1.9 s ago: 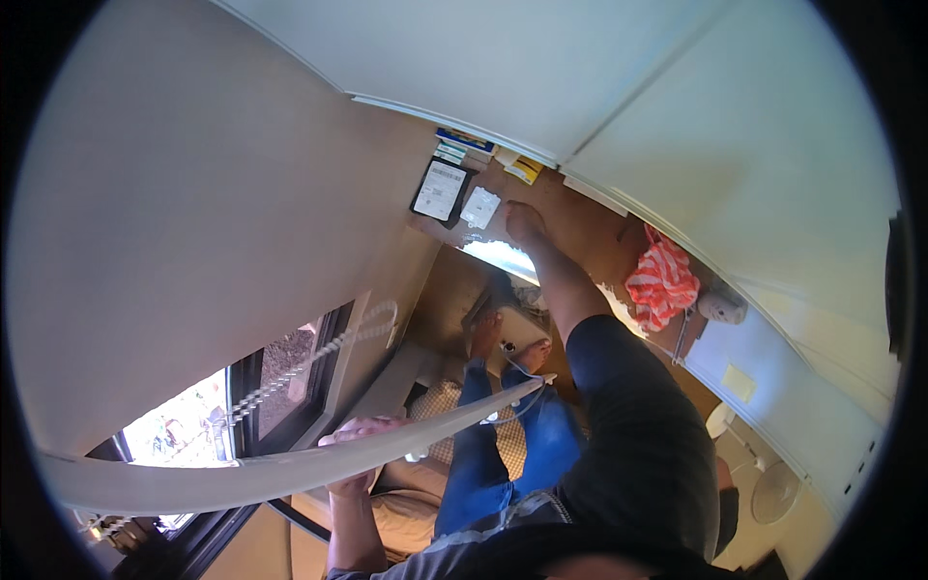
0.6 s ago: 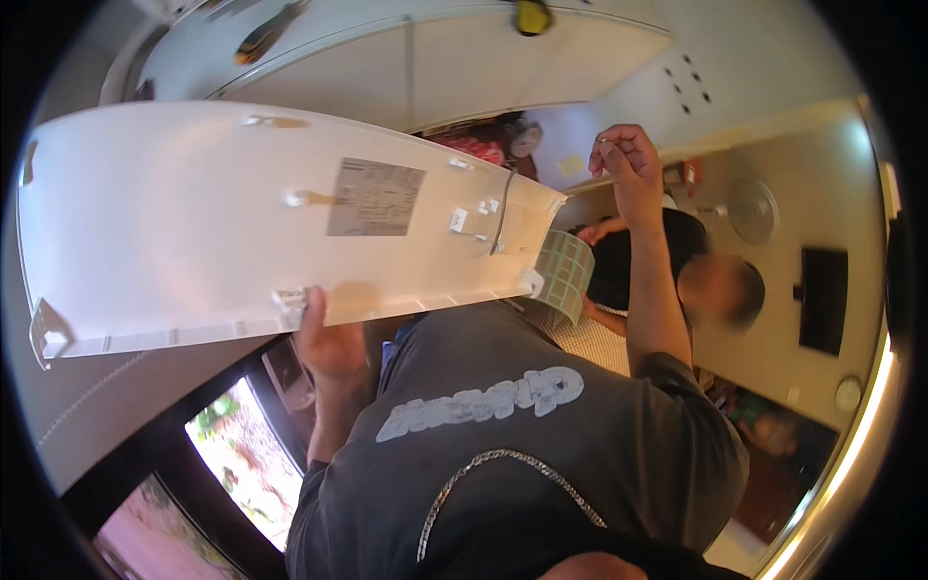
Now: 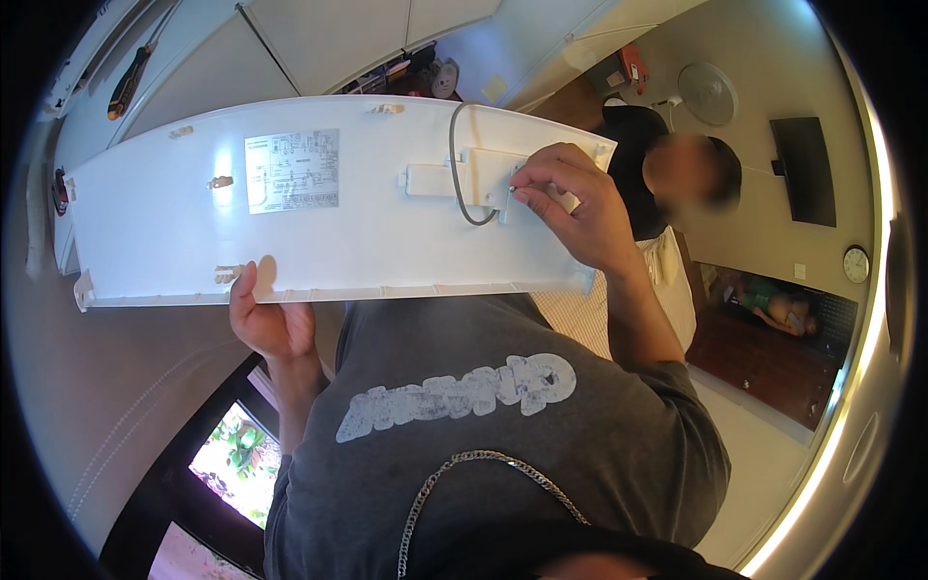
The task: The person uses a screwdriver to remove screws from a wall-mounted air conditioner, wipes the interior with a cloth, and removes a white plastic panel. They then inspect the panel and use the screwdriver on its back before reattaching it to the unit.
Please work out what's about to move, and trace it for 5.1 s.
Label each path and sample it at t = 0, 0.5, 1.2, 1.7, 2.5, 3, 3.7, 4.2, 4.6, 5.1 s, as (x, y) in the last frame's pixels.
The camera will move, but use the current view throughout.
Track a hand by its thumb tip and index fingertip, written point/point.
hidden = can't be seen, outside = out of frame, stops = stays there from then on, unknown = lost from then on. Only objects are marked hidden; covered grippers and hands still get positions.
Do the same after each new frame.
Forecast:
white plastic air conditioner front panel: (341, 203) (316, 203) (257, 203) (256, 201) (282, 202) (293, 198) (278, 203) (289, 201) stops
black and yellow screwdriver: (133, 75) (133, 75) (133, 75) (138, 68) outside (556, 124) (530, 115) (529, 87) (527, 74) (530, 83)
small metal screw: (512, 188) (484, 195) hidden hidden hidden (430, 140) (425, 140) (428, 126) stops
left hand: (246, 270)/(255, 227) (246, 285)/(248, 243) (265, 280)/(262, 239) (271, 268)/(267, 230) (269, 287)/(255, 253) (261, 284)/(251, 246) (274, 283)/(261, 248) (268, 293)/(249, 247) stops
right hand: (525, 195)/(525, 185) (502, 201)/(497, 190) (480, 179)/(480, 172) (160, 44)/(158, 39) outside (628, 151)/(662, 108) (596, 146)/(617, 86) (595, 135)/(573, 59) (578, 115)/(561, 59) (573, 122)/(556, 57)

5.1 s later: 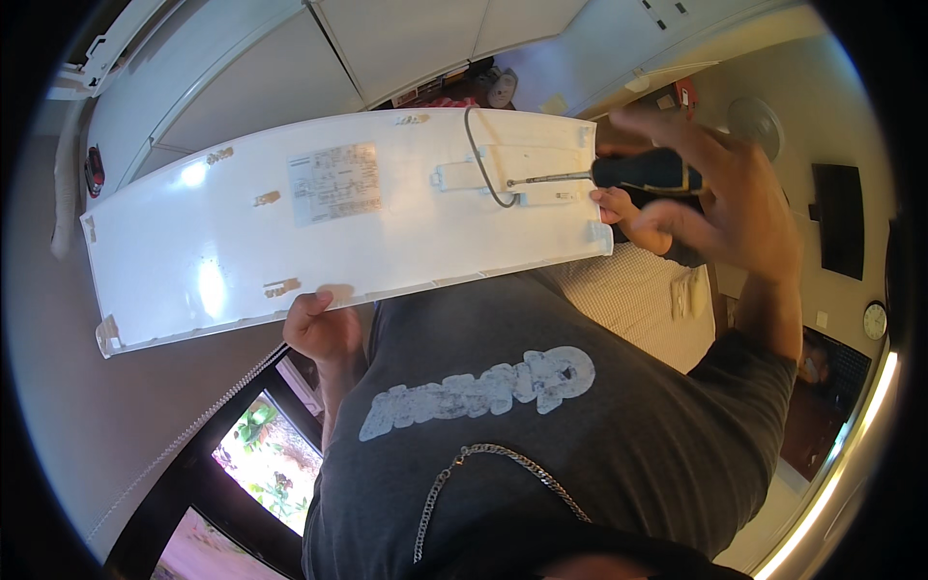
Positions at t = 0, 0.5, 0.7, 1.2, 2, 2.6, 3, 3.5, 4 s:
white plastic air conditioner front panel: (348, 215) (347, 212) (346, 213) (345, 216) (340, 218) (329, 215) (293, 220) (251, 193) (234, 169)
black and yellow screwdriver: (619, 173) (622, 172) (619, 168) (613, 175) (608, 183) outside outside (300, 18) (300, 18)
left hand: (316, 304)/(302, 258) (321, 302)/(303, 254) (322, 301)/(305, 254) (325, 306)/(311, 259) (326, 303)/(311, 260) (325, 299)/(311, 254) (328, 290)/(313, 251) (312, 258)/(301, 228) (279, 170)/(254, 127)
right hand: (645, 203)/(642, 140) (645, 188)/(646, 135) (647, 187)/(645, 134) (640, 198)/(634, 135) (636, 202)/(641, 159) outside outside (349, 94)/(321, 68) (598, 131)/(550, 95)

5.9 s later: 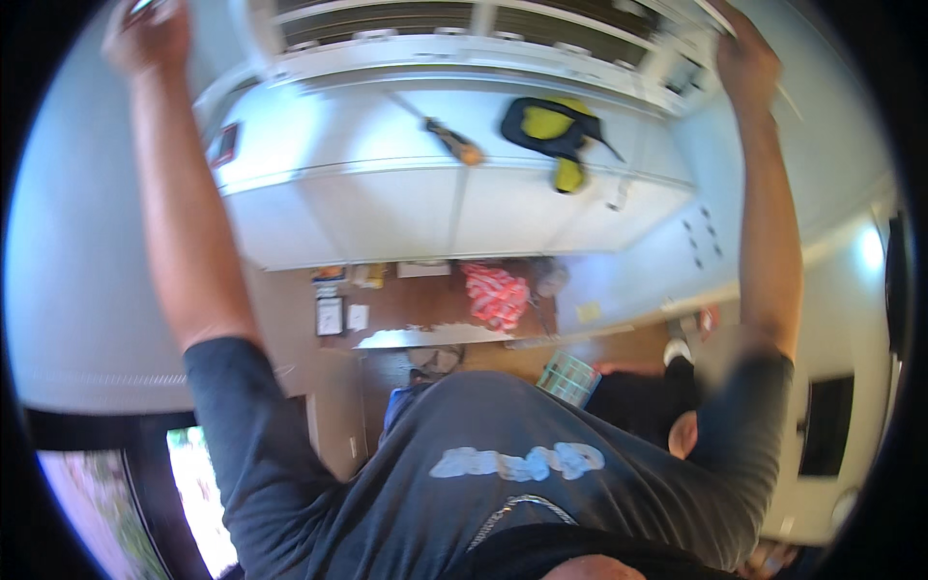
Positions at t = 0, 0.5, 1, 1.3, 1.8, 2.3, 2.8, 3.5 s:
white plastic air conditioner front panel: hidden outside outside outside (521, 14) outside (586, 3) outside
right hand: (726, 26)/outside (737, 43)/(714, 3) (725, 57)/(703, 13) (729, 36)/outside (734, 97)/(745, 70) (756, 69)/(754, 45) (724, 99)/(738, 62) (767, 88)/(764, 67)

